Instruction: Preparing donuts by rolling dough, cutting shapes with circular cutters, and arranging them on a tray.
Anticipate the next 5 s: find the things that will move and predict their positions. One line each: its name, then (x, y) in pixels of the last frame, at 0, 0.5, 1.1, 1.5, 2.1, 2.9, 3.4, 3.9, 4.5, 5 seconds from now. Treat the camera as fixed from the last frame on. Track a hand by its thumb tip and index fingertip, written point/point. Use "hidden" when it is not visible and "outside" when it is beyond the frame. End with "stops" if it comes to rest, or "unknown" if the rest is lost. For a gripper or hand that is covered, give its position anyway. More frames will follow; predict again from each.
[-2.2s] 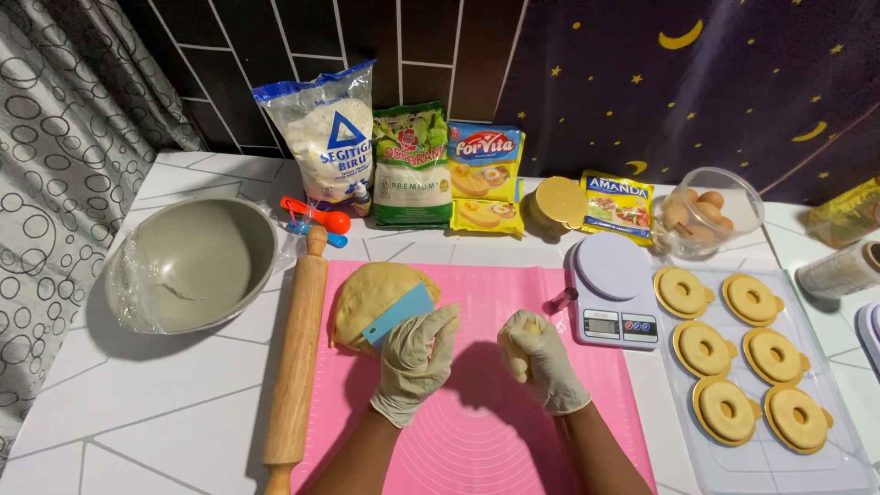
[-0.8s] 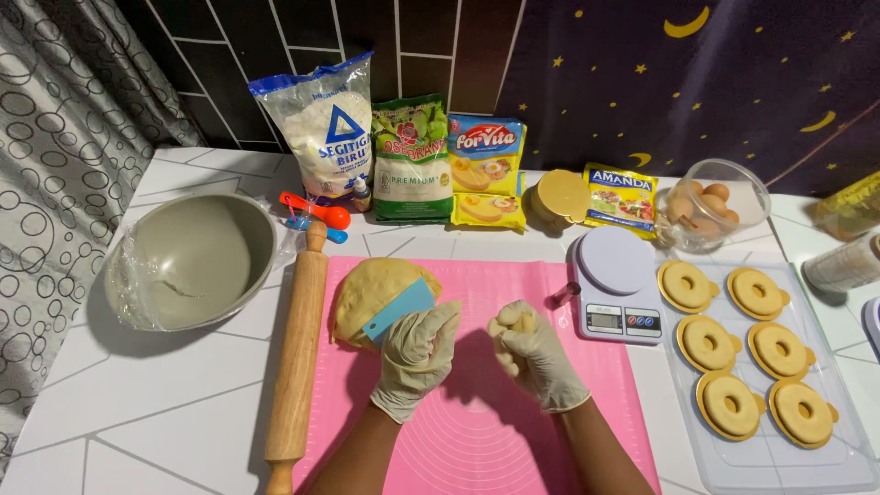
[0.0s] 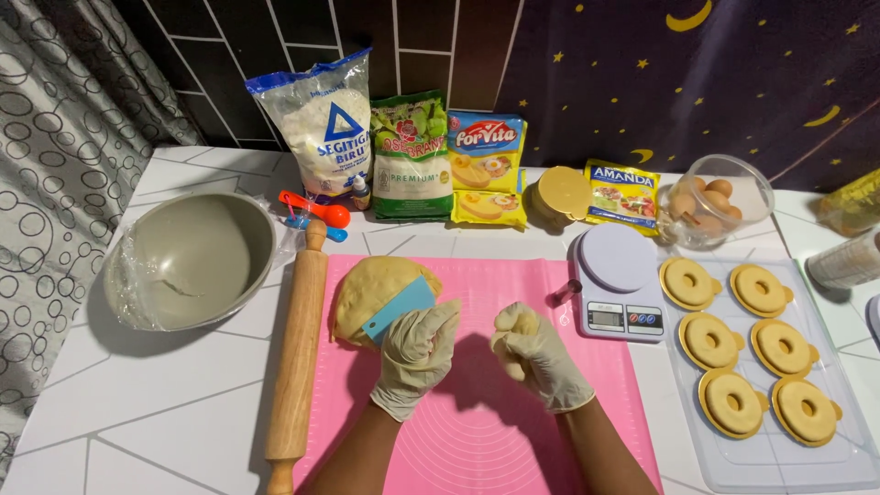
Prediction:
small piece of dough: (520, 327) (526, 326) (528, 329) (521, 330) (519, 331) (522, 328) (516, 325) (513, 328) (506, 354) (480, 376)
left hand: (453, 321)/(455, 310) (455, 325)/(455, 310) (455, 325)/(456, 315) (455, 323)/(456, 315) (454, 323)/(458, 316) (456, 326)/(458, 314) (458, 325)/(457, 315) (456, 327)/(455, 314) (322, 413)/(278, 382) (318, 391)/(264, 374)
right hand: (499, 339)/(503, 324) (504, 335)/(492, 315) (516, 319)/(516, 332) (501, 340)/(493, 311) (492, 345)/(491, 325) (496, 340)/(496, 314) (489, 344)/(485, 305) (483, 338)/(485, 321) (471, 361)/(491, 366) (459, 395)/(431, 394)

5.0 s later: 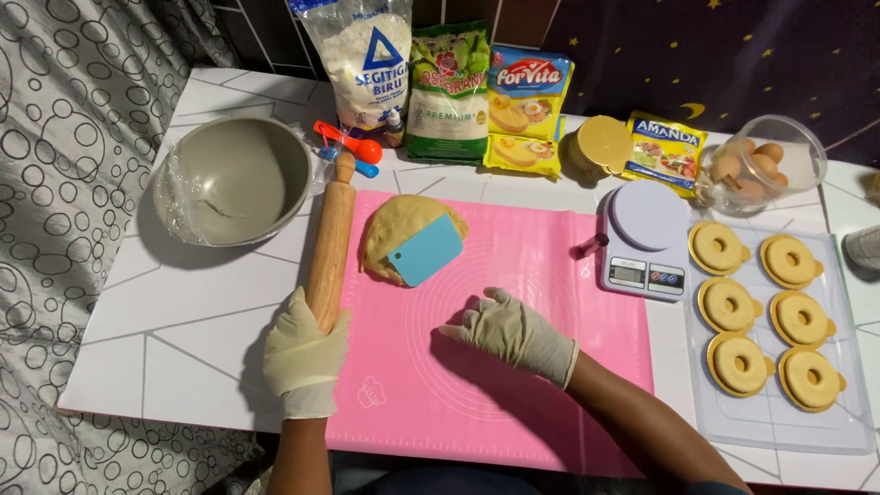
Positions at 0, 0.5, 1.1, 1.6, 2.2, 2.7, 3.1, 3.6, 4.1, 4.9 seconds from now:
wooden rolling pin: (326, 279) (325, 285) (416, 313) (477, 321) (478, 346) (479, 369) (475, 386) (473, 336) (477, 344) (475, 306)
small piece of dough: (496, 313) (470, 331) (488, 335) (488, 335) (491, 330) (494, 351) (491, 366) (486, 351) stops
left hand: (345, 313)/(296, 293) (342, 328)/(300, 297) (372, 355)/(362, 303) (448, 343)/(459, 297) (448, 344)/(448, 319) (450, 381)/(450, 345) (445, 399)/(445, 364) (465, 316)/(447, 253) (466, 338)/(441, 269) (458, 254)/(417, 200)
right hand: (474, 330)/(448, 326) (463, 325)/(466, 328) (562, 359)/(542, 341) (549, 318)/(555, 314) (527, 351)/(532, 323) (520, 393)/(540, 345) (517, 412)/(541, 369) (522, 312)/(535, 286) (519, 329)/(533, 284) (506, 262)/(516, 220)

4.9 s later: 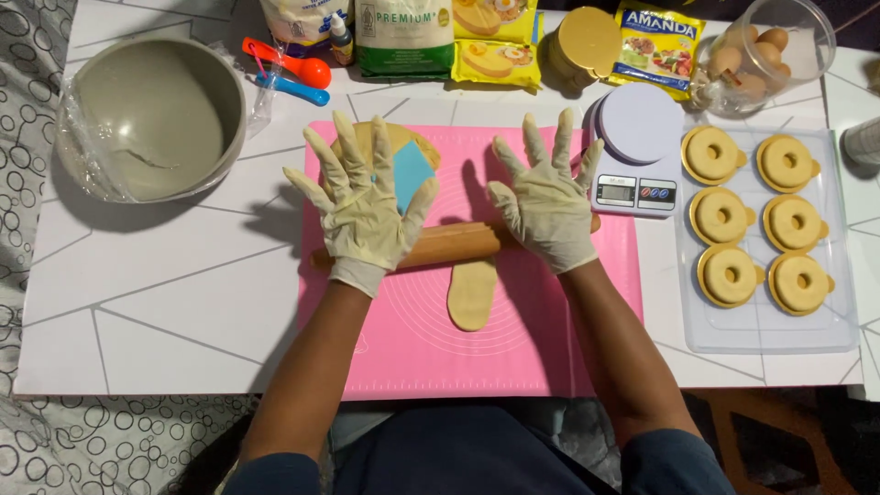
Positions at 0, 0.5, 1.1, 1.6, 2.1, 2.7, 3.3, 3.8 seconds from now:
wooden rolling pin: (455, 242) (463, 305) (455, 239) (459, 289) (448, 232) (465, 291) (463, 282) (465, 321)
left hand: (432, 185)/(377, 125) (462, 348)/(423, 271) (438, 178)/(390, 116) (460, 322)/(416, 251) (431, 181)/(372, 118) (466, 329)/(428, 251) (462, 279)/(443, 226) (464, 351)/(453, 287)
right hand: (486, 190)/(494, 141) (501, 337)/(527, 261) (480, 194)/(492, 148) (493, 308)/(506, 239) (464, 184)/(465, 135) (495, 313)/(510, 244) (506, 265)/(508, 216) (522, 341)/(525, 282)

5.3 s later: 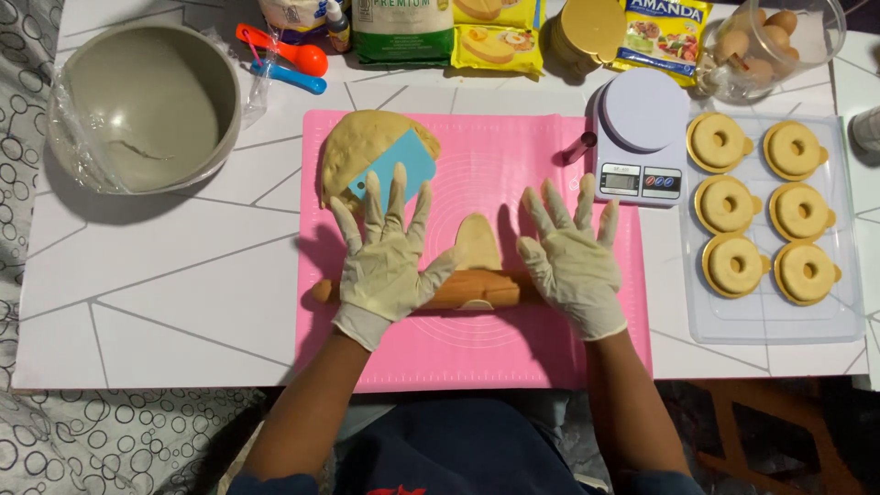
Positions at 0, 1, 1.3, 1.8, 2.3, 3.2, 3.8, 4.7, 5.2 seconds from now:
wooden rolling pin: (463, 289) (465, 334) (467, 269) (468, 294) (466, 276) (462, 317) (459, 282) (454, 251) (458, 268)
left hand: (457, 253)/(427, 185) (441, 365)/(417, 325) (436, 297)/(427, 253) (456, 306)/(442, 250) (466, 274)/(438, 219) (462, 358)/(441, 285) (465, 286)/(440, 212) (442, 212)/(394, 146) (460, 256)/(422, 188)
right hand: (520, 248)/(526, 193) (535, 366)/(534, 302) (533, 294)/(529, 245) (516, 298)/(525, 240) (520, 263)/(528, 213) (533, 333)/(534, 279) (507, 245)/(516, 189) (488, 188)/(496, 140) (485, 234)/(492, 173)

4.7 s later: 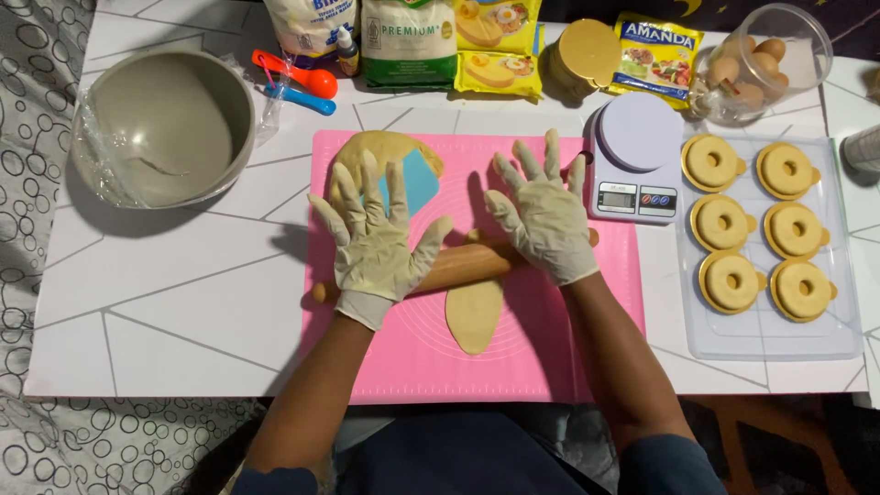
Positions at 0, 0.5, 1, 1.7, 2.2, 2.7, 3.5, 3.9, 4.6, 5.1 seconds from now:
wooden rolling pin: (455, 265) (459, 282) (457, 284) (453, 265) (450, 256) (453, 274) (452, 272) (454, 278) (460, 287) (467, 317)
left hand: (444, 228)/(399, 165) (461, 270)/(425, 204) (463, 281)/(422, 216) (453, 244)/(410, 182) (452, 223)/(408, 159) (467, 269)/(429, 204) (465, 260)/(420, 196) (477, 290)/(431, 219) (459, 281)/(420, 212) (477, 336)/(439, 263)
right hand: (488, 206)/(496, 160) (485, 250)/(493, 191) (494, 252)/(496, 204) (485, 218)/(490, 183) (468, 205)/(478, 155) (477, 252)/(484, 194) (476, 247)/(481, 194) (474, 266)/(482, 209) (498, 255)/(501, 203) (504, 305)/(510, 247)

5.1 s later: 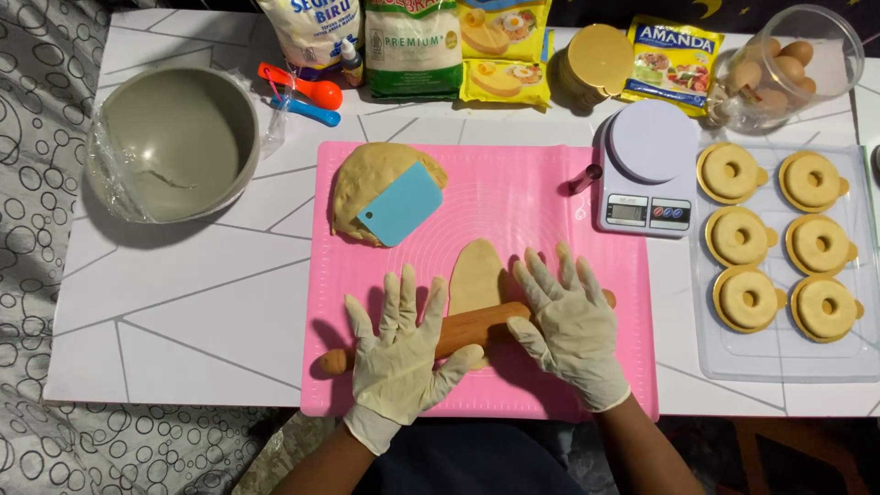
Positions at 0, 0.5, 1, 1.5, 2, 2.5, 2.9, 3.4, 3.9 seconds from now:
wooden rolling pin: (467, 330) (468, 323) (473, 329) (471, 343) (472, 360) (467, 343) (470, 358) (477, 302) (427, 317)
left hand: (477, 349)/(440, 275) (478, 332)/(438, 260) (465, 311)/(437, 247) (478, 340)/(452, 276) (476, 377)/(455, 315) (469, 340)/(450, 276) (475, 383)/(459, 313) (466, 324)/(455, 275) (418, 342)/(411, 316)
right hand: (506, 318)/(514, 258) (505, 303)/(511, 252) (513, 283)/(513, 234) (516, 319)/(520, 269) (520, 360)/(525, 297) (509, 328)/(507, 272) (524, 375)/(509, 307) (542, 344)/(539, 282) (462, 334)/(454, 289)

